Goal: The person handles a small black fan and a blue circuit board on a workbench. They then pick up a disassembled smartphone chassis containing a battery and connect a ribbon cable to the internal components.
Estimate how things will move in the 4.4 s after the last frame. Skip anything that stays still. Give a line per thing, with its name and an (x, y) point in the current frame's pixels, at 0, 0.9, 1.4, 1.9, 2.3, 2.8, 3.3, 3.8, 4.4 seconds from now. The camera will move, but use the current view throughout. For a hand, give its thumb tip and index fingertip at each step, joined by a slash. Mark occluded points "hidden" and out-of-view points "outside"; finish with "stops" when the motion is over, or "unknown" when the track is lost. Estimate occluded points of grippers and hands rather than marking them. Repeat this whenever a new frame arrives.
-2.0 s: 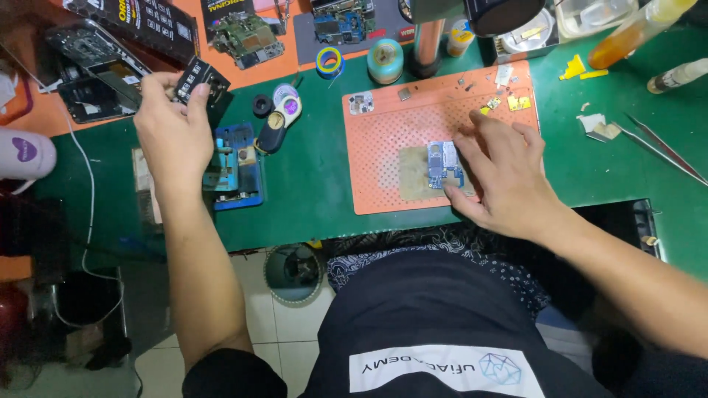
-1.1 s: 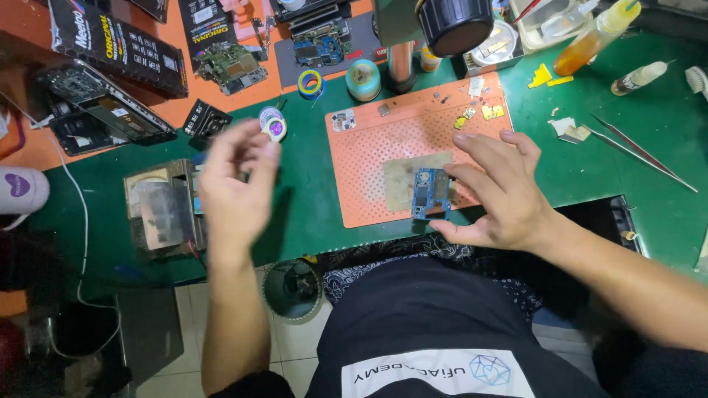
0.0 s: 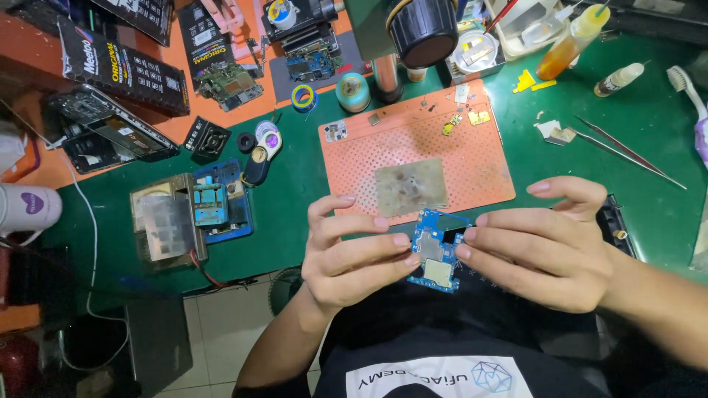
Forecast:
blue circuit board: (439, 251) (440, 252) (438, 247) (429, 230) (442, 228) (447, 245) (454, 250) (538, 241) outside
left hand: (412, 250)/(414, 259) (413, 253)/(414, 269) (427, 259)/(418, 254) (434, 257)/(409, 208) (426, 238)/(412, 219) (426, 254)/(424, 248) (427, 258)/(431, 265) (508, 248)/(525, 261) outside
right hand: (478, 252)/(460, 252) (487, 245)/(472, 251) (468, 244)/(465, 242) (470, 222)/(456, 197) (453, 239)/(451, 213) (467, 250)/(462, 238) (473, 254)/(470, 233) (564, 255)/(556, 230) outside

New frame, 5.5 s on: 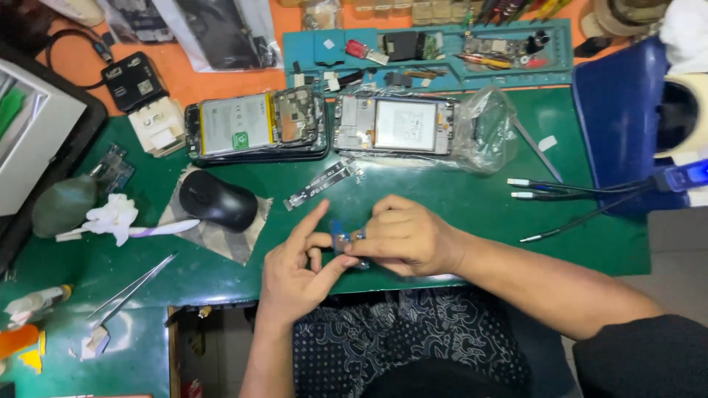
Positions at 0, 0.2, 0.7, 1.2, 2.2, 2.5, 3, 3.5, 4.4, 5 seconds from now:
blue circuit board: (347, 242) (341, 242) (337, 248) (331, 246) (391, 145) (397, 146) (399, 155) (401, 156) (405, 161) (394, 167)
black power leads with blue light: (625, 189) (625, 189) (696, 235) (707, 229) stops
left hand: (352, 257)/(325, 206) (348, 258)/(316, 205) (340, 264)/(305, 207) (337, 264)/(313, 216) (374, 142)/(354, 117) (389, 164)/(366, 106) (401, 187)/(384, 115) (402, 189)/(387, 119) (401, 193)/(389, 126) (399, 193)/(373, 150)
right hand: (366, 253)/(348, 252) (385, 237)/(367, 223) (595, 253)/(594, 240) (567, 231)/(569, 218) (428, 155)/(419, 119) (426, 153)/(419, 128) (429, 161)/(422, 122) (435, 167)/(428, 127) (438, 173)/(434, 133) (431, 160)/(408, 141)

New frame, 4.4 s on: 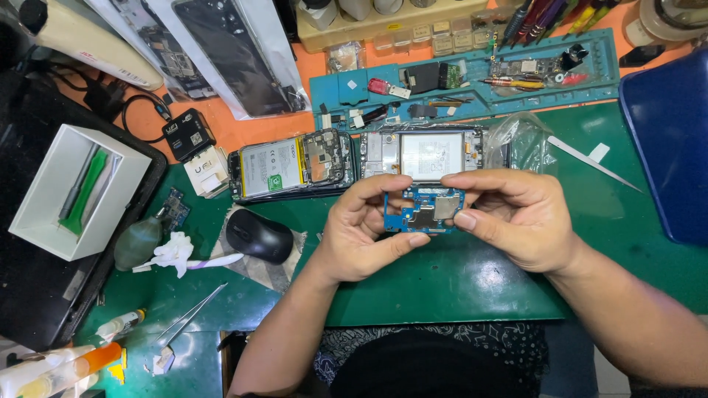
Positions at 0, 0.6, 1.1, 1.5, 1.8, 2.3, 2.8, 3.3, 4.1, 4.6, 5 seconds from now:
blue circuit board: (424, 209) (413, 214) (418, 217) (498, 132) (513, 107) (516, 100) outside (500, 104) (479, 122) (467, 122) (473, 133)
smartphone chassis with gray battery: (424, 154) (424, 154) (424, 154) (424, 154) (420, 160) (432, 158) (429, 134) (438, 166) (435, 172) (431, 172) (440, 181)
left hand: (421, 241)/(406, 177) (419, 241)/(392, 197) (426, 253)/(400, 198) (403, 204)/(365, 126) (378, 208)/(390, 117) (398, 208)/(420, 102) (433, 206)/outside (396, 65)/outside (392, 85)/(519, 2) (394, 86)/(519, 11) (457, 170)/(533, 30)
right hand: (459, 219)/(453, 180) (449, 209)/(427, 188) (456, 218)/(438, 184) (508, 156)/(516, 116) (532, 125)/(538, 92) (537, 122)/(540, 87) outside (612, 101)/(670, 57) (570, 114)/(602, 79) (551, 120)/(584, 88) (542, 114)/(596, 38)

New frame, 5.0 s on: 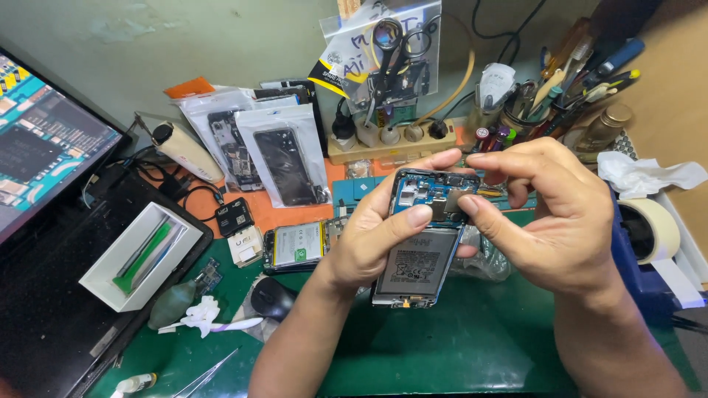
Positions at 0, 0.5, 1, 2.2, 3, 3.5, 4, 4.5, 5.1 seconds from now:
blue circuit board: (431, 199) (413, 196) (313, 188) (251, 206) (281, 195) (312, 196) (278, 189) stops
smartphone chassis with gray battery: (424, 239) (414, 243) (351, 232) (310, 241) (330, 232) (348, 231) (322, 228) stops
black ribbon cable with small board: (358, 291) (358, 291) (358, 291) (354, 324) (413, 329) (442, 268) (440, 324) (411, 324) (414, 330)
left hand: (421, 207)/(455, 159) (423, 216)/(448, 164) (324, 204)/(325, 153) (252, 221)/(260, 156) (286, 203)/(299, 148) (319, 202)/(328, 154) (281, 197)/(285, 148) stops
right hand: (463, 193)/(475, 163) (482, 220)/(505, 174) (505, 306)/(515, 269) (357, 328)/(348, 306) (410, 328)/(407, 296) (409, 266)/(414, 242) (443, 339)/(433, 324) (419, 358)/(410, 338) (413, 345)/(427, 336)

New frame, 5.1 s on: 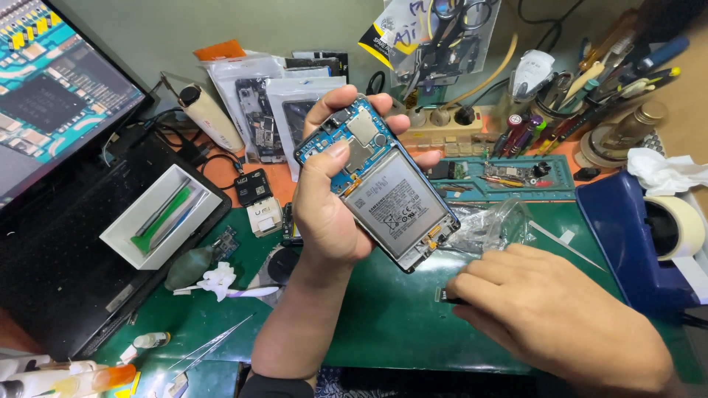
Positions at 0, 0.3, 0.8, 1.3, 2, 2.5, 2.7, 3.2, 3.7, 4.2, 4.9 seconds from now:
blue circuit board: (346, 139) (370, 158) (420, 183) (415, 186) (415, 187) (416, 189) (415, 190) (413, 190) (414, 192) (411, 189) (414, 197)
smartphone chassis with gray battery: (378, 185) (396, 193) (428, 211) (424, 213) (422, 215) (424, 216) (423, 217) (421, 217) stops
black ribbon cable with small board: (451, 297) (466, 251) (452, 215) (448, 215) (480, 219) (487, 223) (489, 222) (486, 224) (487, 226) (497, 222) (489, 229)
left hand: (349, 149)/(357, 103) (370, 166)/(385, 118) (421, 196)/(440, 151) (418, 198)/(436, 151) (418, 199)/(437, 151) (418, 201)/(440, 153) (416, 203)/(439, 153) (419, 203)/(437, 155) (420, 205)/(438, 157) (417, 206)/(432, 158) (422, 212)/(438, 162)
right hand: (452, 311)/(465, 304) (450, 270)/(454, 245) (453, 220)/(455, 196) (450, 223)/(450, 199) (453, 219)/(449, 199) (450, 224)/(446, 201) (453, 219)/(448, 199) (447, 225)/(443, 204) (448, 226)/(443, 207) (460, 225)/(456, 207) (448, 231)/(444, 209)

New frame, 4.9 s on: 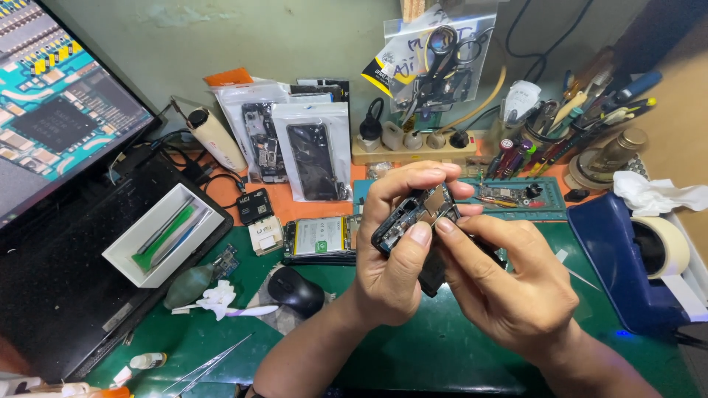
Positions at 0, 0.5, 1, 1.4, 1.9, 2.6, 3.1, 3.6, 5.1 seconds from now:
blue circuit board: (415, 216) (411, 212) (382, 168) (326, 166) (322, 180) (324, 206) (334, 204) (331, 205) (322, 208)
smartphone chassis with gray battery: (423, 239) (421, 237) (413, 219) (374, 202) (369, 203) (371, 213) (383, 217) (381, 219) (377, 218)
black ribbon cable with small board: (485, 245) (474, 236) (444, 231) (405, 210) (393, 228) (401, 238) (417, 214) (415, 218) (413, 222)
left hand: (423, 229)/(437, 183) (438, 226)/(431, 178) (413, 189)/(396, 134) (357, 176)/(323, 128) (358, 188)/(310, 143) (358, 205)/(301, 177) (371, 206)/(317, 172) (370, 213)/(315, 176) (368, 220)/(297, 175)
right hand: (447, 247)/(442, 227) (457, 250)/(450, 222) (523, 249)/(496, 176) (429, 288)/(475, 225) (441, 263)/(459, 254) (451, 268)/(464, 258) (472, 228)/(479, 214) (470, 229)/(476, 213) (473, 221)/(488, 209)

